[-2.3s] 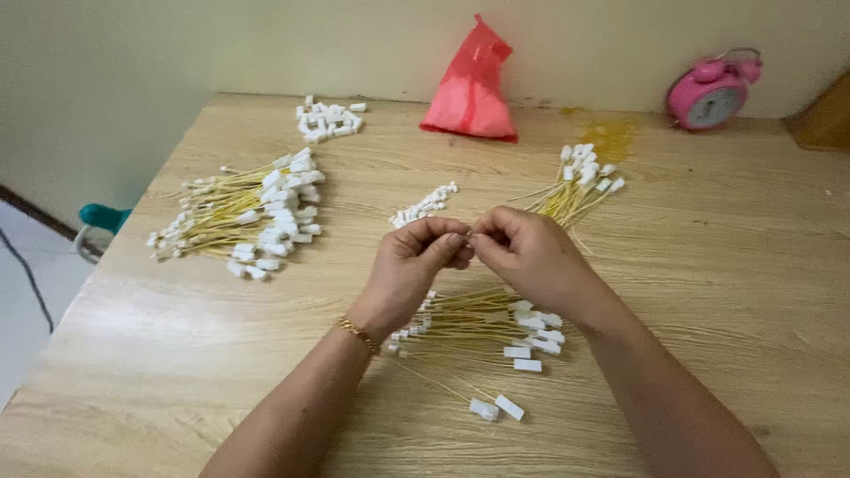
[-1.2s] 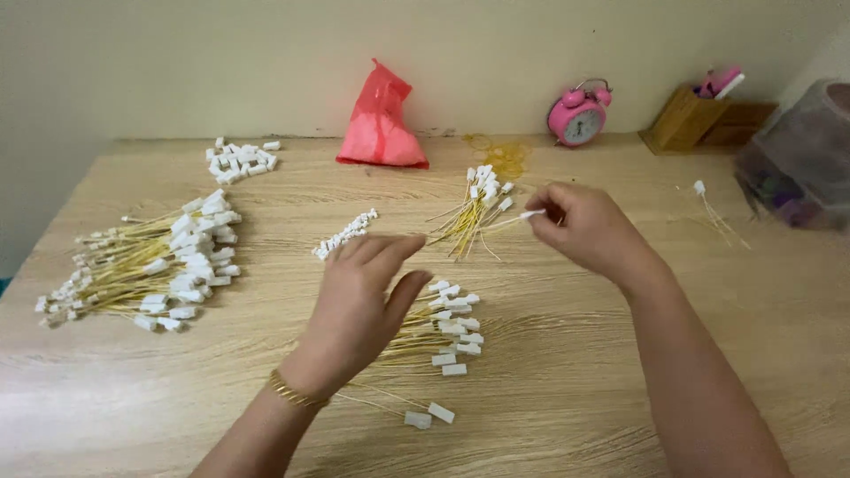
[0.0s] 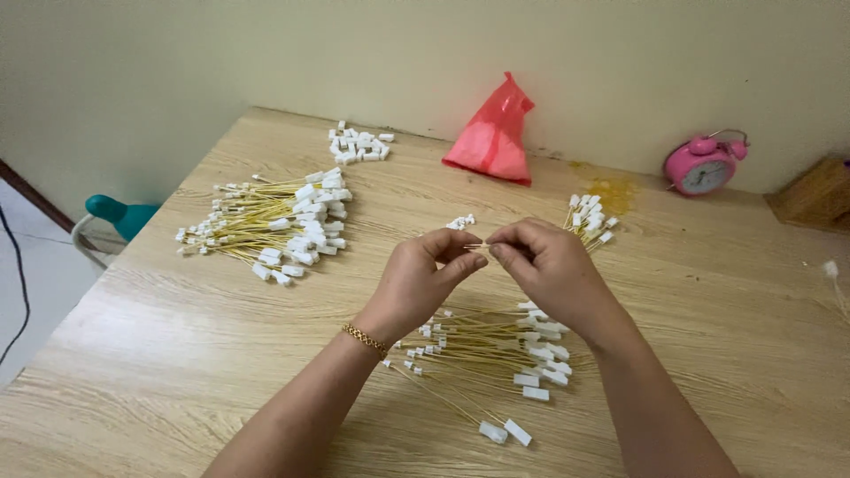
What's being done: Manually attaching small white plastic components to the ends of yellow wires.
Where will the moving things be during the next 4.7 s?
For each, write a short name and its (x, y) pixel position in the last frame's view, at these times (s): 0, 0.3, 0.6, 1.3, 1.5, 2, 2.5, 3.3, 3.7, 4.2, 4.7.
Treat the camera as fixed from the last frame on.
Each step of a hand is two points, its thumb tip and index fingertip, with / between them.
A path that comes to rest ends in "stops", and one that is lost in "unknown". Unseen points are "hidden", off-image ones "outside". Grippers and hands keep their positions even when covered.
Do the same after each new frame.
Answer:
left hand: (479, 259)/(475, 253) (474, 254)/(477, 252) (476, 255)/(476, 255) (470, 249)/(476, 250) (471, 249)/(475, 251) (474, 254)/(475, 252) (449, 249)/(453, 243) (451, 243)/(447, 245) (456, 246)/(469, 239) (458, 246)/(471, 242) (462, 251)/(470, 243)

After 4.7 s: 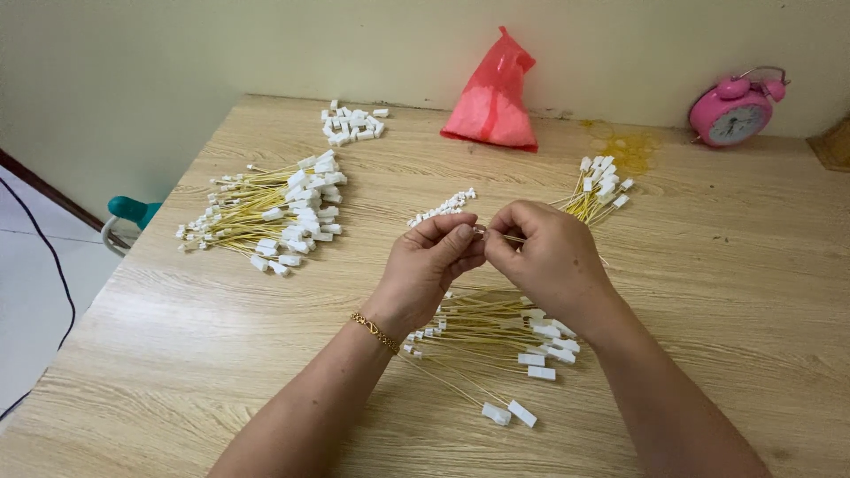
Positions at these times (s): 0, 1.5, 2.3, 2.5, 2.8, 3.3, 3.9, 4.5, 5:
yellow wire with white connector: (494, 234) (487, 228) (504, 231) (508, 233) (507, 237) (490, 250) (497, 282) hidden hidden
left hand: (462, 230)/(471, 221) (464, 229)/(474, 225) (467, 233)/(480, 224) (467, 232)/(478, 223) (472, 235)/(483, 226) (457, 242)/(464, 237) (451, 287)/(453, 280) (486, 297)/(492, 280) (528, 264)/(521, 217)
right hand: (488, 239)/(497, 235) (496, 228)/(497, 235) (499, 235)/(504, 240) (497, 235)/(505, 236) (494, 233)/(501, 239) (527, 212)/(525, 213) (626, 213)/(629, 194) (619, 221)/(625, 213) (614, 200)/(623, 201)

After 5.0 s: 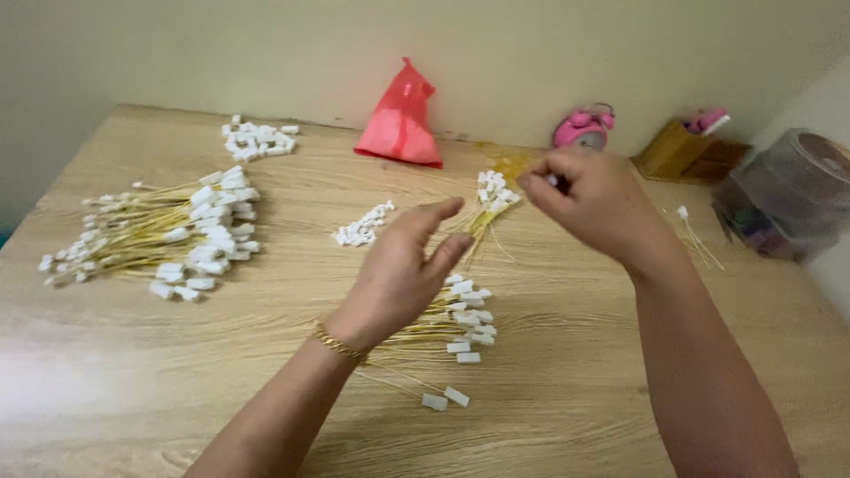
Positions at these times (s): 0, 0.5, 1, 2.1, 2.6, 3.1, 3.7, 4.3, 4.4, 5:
yellow wire with white connector: (518, 190) (477, 204) (430, 216) (434, 217) (436, 212) (441, 210) (430, 226) (433, 228) (434, 230) (441, 231)
left hand: (468, 241)/(456, 203) (422, 225)/(421, 225) (427, 222)/(424, 216) (424, 221)/(424, 219) (389, 222)/(383, 214) (399, 216)/(389, 213) (406, 228)/(410, 219) (408, 229)/(414, 216) (410, 228)/(416, 220) (411, 230)/(418, 222)
right hand: (525, 186)/(530, 188) (535, 182)/(528, 178) (436, 221)/(436, 214) (444, 220)/(444, 223) (449, 215)/(448, 218) (453, 213)/(452, 220) (442, 227)/(443, 234) stops

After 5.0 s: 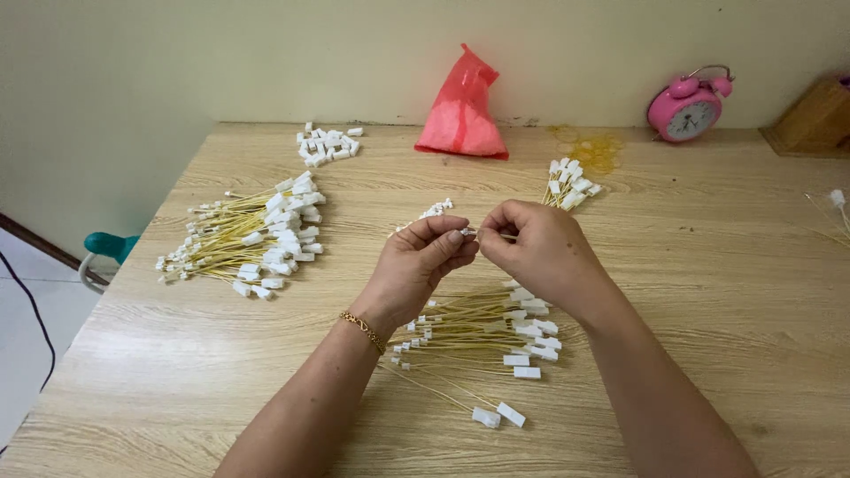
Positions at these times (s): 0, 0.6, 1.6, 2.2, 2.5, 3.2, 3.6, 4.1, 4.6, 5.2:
yellow wire with white connector: (489, 235) (487, 239) (482, 288) hidden hidden hidden hidden hidden hidden hidden
yellow wire with white connector: hidden hidden hidden (565, 172) (610, 142) (504, 216) (464, 230) stops
left hand: (455, 235)/(463, 226) (459, 239)/(467, 233) (437, 294)/(433, 284) (507, 244)/(493, 199) (492, 240)/(479, 200) (437, 234)/(442, 234) (457, 238)/(462, 237) stops
right hand: (483, 237)/(488, 237) (478, 240)/(483, 243) (595, 201)/(594, 187) (600, 165)/(601, 154) (652, 136)/(670, 119) (575, 214)/(578, 197) (468, 236)/(469, 227) (474, 233)/(472, 231) (481, 235)/(482, 241) (480, 233)/(478, 237)

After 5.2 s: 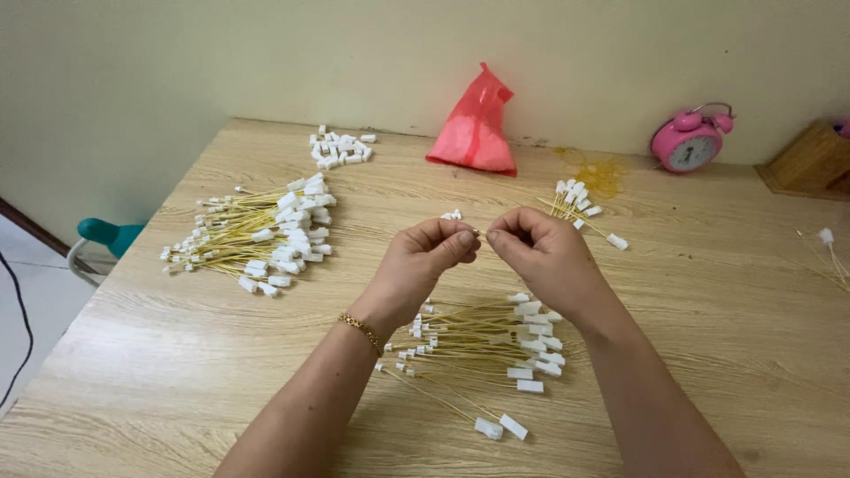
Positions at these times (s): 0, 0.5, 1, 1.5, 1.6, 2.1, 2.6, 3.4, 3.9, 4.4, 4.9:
yellow wire with white connector: (483, 234) (480, 236) (489, 242) (489, 234) (488, 235) (474, 252) (476, 253) (476, 255) (475, 251) stops
small white plastic component: hidden hidden hidden hidden hidden (452, 246) (464, 254) (467, 257) (467, 251) stops
left hand: (466, 237)/(473, 236) (466, 236)/(473, 231) (429, 232)/(427, 223) (439, 255)/(424, 250) (441, 252)/(426, 248) (446, 250)/(455, 236) (453, 257)/(460, 248) (455, 261)/(462, 253) (457, 254)/(461, 250) stops
right hand: (493, 236)/(490, 240) (487, 236)/(490, 244) (496, 240)/(500, 244) (496, 234)/(501, 240) (495, 239)/(498, 245) (483, 252)/(482, 260) (481, 254)/(482, 259) (476, 260)/(480, 264) (477, 254)/(481, 260) (478, 253)/(476, 258) (473, 247)/(478, 255)

